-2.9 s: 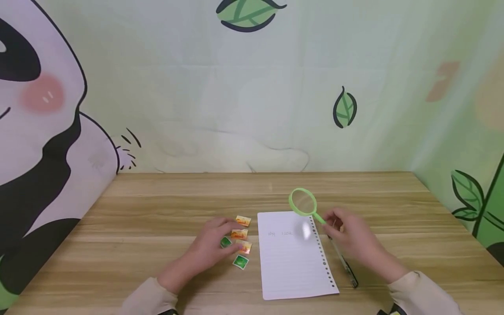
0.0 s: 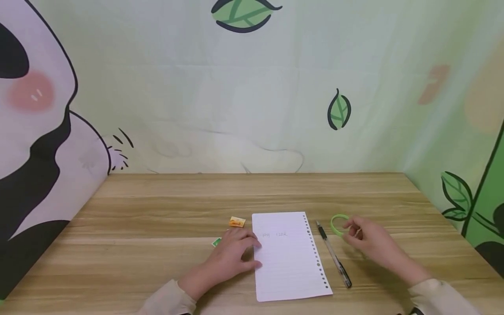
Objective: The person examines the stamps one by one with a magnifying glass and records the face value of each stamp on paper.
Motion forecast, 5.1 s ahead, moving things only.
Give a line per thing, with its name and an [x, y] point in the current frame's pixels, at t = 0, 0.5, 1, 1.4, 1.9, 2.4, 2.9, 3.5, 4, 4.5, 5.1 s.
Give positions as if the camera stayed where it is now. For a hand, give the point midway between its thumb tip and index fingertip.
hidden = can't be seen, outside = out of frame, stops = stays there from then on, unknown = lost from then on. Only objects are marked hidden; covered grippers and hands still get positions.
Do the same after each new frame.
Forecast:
black and clear pen: [333, 254] [333, 254] [335, 254] [335, 254] [336, 248] [331, 240] [319, 233] [324, 222] [328, 217] [325, 219] [320, 227]
right hand: [333, 227] [317, 233] [313, 235] [313, 235] [314, 230] [316, 222] [309, 222] [301, 217] [300, 211] [293, 215] [287, 221]

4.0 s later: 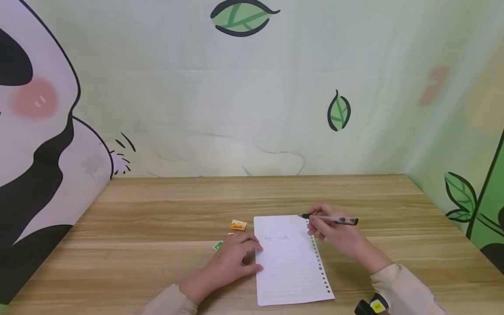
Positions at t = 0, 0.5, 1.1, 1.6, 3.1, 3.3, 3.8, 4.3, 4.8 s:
black and clear pen: [329, 219] [327, 221] [321, 229] [324, 233] [328, 230] [328, 231] [328, 230] stops
right hand: [301, 213] [293, 217] [288, 224] [290, 227] [295, 226] [295, 226] [296, 227] stops

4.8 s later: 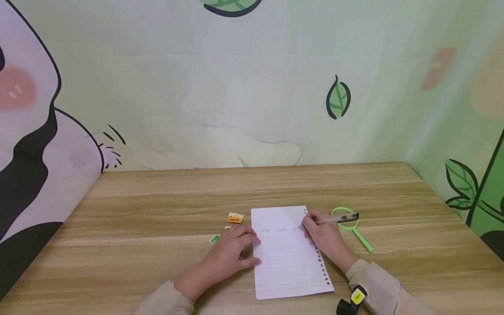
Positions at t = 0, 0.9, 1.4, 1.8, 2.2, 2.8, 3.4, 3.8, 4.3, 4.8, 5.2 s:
black and clear pen: [329, 220] [328, 220] [328, 218] [328, 221] [331, 219] [328, 217] [334, 214] [342, 216] [332, 225] [325, 227] [332, 231]
right hand: [297, 219] [298, 220] [298, 219] [298, 220] [297, 215] [296, 212] [300, 208] [306, 209] [315, 208] [321, 202] [320, 201]

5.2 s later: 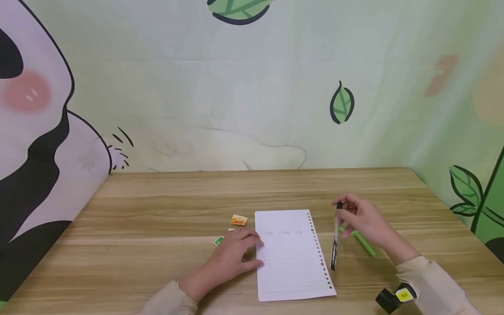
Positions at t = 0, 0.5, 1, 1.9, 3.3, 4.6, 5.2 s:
black and clear pen: [336, 234] [338, 236] [337, 244] [329, 252] [327, 257] stops
left hand: [259, 247] [259, 247] [259, 247] [259, 247] [258, 242] [233, 226] [231, 228]
right hand: [324, 204] [323, 198] [319, 213] [314, 222] [321, 214] [352, 232] [352, 236]

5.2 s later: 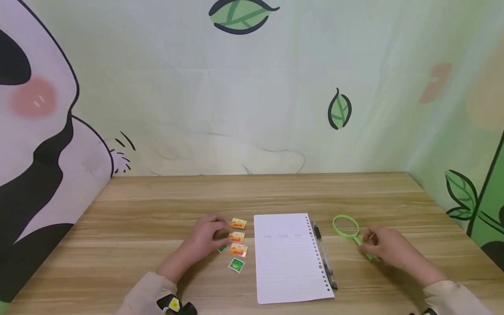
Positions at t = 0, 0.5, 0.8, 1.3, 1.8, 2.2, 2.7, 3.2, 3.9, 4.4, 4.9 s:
green magnifying glass: [353, 235] [352, 237] [352, 237] [341, 215] [306, 204] [281, 209] [264, 225] [255, 235] [254, 236] [255, 233] [268, 219]
right hand: [350, 239] [351, 241] [354, 239] [344, 220] [312, 209] [291, 213] [276, 224] [268, 231] [267, 232] [268, 231] [278, 222]

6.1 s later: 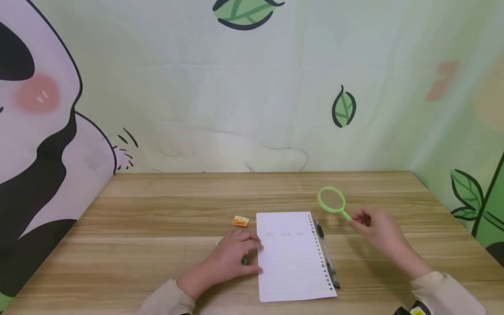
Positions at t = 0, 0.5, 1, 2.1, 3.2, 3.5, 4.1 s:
green magnifying glass: [341, 209] [352, 225] stops
right hand: [340, 218] [350, 231] [351, 235] [350, 233] [318, 233] [312, 237] [311, 238]

